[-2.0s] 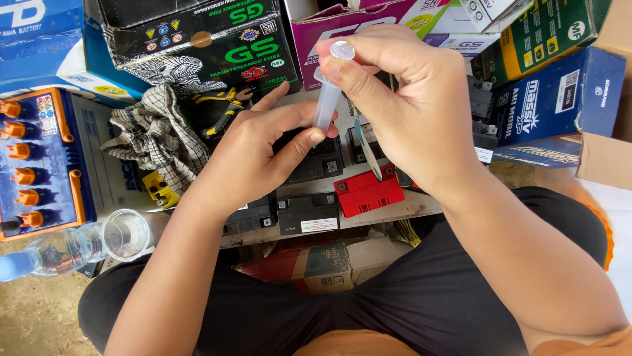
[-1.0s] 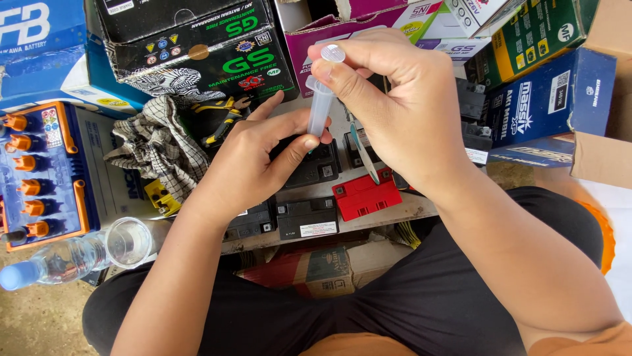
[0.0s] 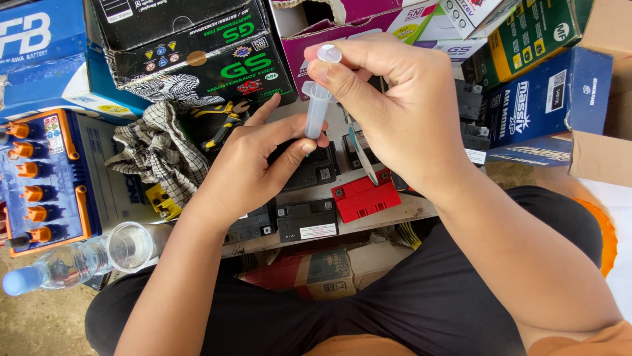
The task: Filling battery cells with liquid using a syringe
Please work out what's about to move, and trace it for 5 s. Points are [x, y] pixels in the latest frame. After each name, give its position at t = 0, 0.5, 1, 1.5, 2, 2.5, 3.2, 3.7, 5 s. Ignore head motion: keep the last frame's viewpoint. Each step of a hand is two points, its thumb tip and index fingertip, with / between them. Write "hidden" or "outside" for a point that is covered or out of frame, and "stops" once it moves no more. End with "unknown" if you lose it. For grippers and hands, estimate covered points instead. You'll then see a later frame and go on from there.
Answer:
clear plastic syringe with needle: [319, 98] [320, 97] [316, 106] [316, 113] [317, 111] [314, 103] [374, 164] [472, 197] [606, 308]
left hand: [311, 145]/[320, 136] [311, 145]/[320, 138] [311, 149]/[319, 139] [311, 151]/[320, 139] [311, 151]/[320, 139] [307, 153]/[318, 130] [343, 230]/[347, 208] [422, 229]/[418, 199] [568, 308]/[595, 323]
right hand: [313, 72]/[314, 53] [321, 70]/[316, 43] [313, 85]/[309, 60] [312, 95]/[307, 69] [314, 89]/[310, 66] [307, 131]/[311, 105] [374, 167]/[386, 138] [467, 205]/[506, 182] [548, 309]/[577, 299]

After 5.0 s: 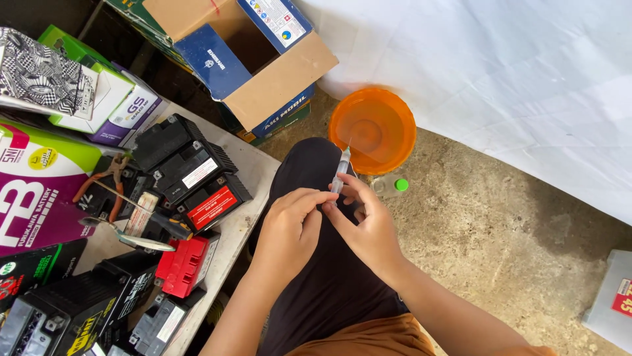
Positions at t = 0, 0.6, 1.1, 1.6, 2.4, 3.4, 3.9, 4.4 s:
left hand: [313, 206]/[335, 196] [324, 211]/[336, 185] [335, 203]/[334, 175] [323, 196]/[329, 179] stops
right hand: [323, 208]/[337, 176] [329, 197]/[337, 170] [330, 191]/[338, 169] [325, 190]/[334, 168] [327, 188]/[334, 167] [329, 186]/[334, 168] stops

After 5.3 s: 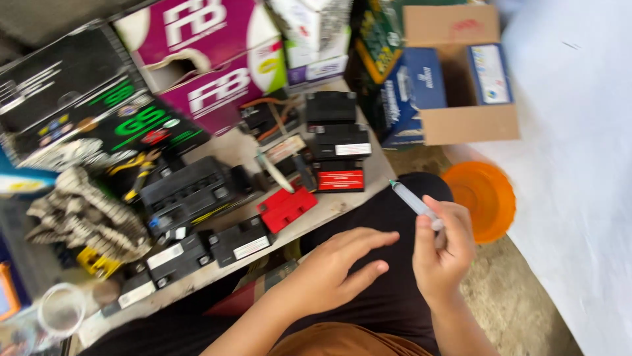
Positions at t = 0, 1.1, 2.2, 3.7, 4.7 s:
clear plastic syringe with needle: [415, 203] [167, 196] [91, 178] [93, 171] [112, 174]
left hand: [382, 270]/[394, 241] [95, 269]/[101, 248] [122, 198]/[111, 166] [124, 188]/[122, 167] [123, 196]/[123, 169]
right hand: [420, 216]/[425, 201] [173, 185]/[158, 167] [62, 182]/[35, 164] [51, 170]/[36, 155] [105, 169]/[84, 155]

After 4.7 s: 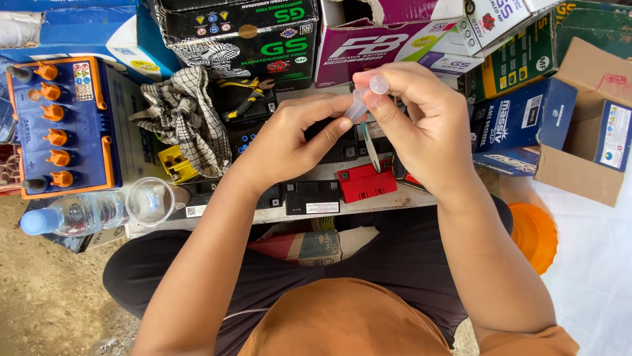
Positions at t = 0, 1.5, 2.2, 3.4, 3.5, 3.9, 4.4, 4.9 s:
clear plastic syringe with needle: [358, 104] [377, 104] [379, 105] [381, 100] [380, 95] [431, 148] [495, 278] [550, 328]
left hand: [344, 127]/[360, 103] [355, 130]/[371, 112] [356, 132]/[372, 114] [356, 127]/[371, 119] [354, 126]/[370, 111] [363, 148]/[380, 100] [490, 312]/[500, 250] [549, 341]/[556, 290]
right hand: [367, 99]/[360, 78] [388, 89]/[390, 77] [392, 89]/[395, 76] [401, 85]/[405, 58] [382, 106]/[401, 46] [404, 154]/[449, 127] [468, 269]/[489, 277] [512, 318]/[538, 323]

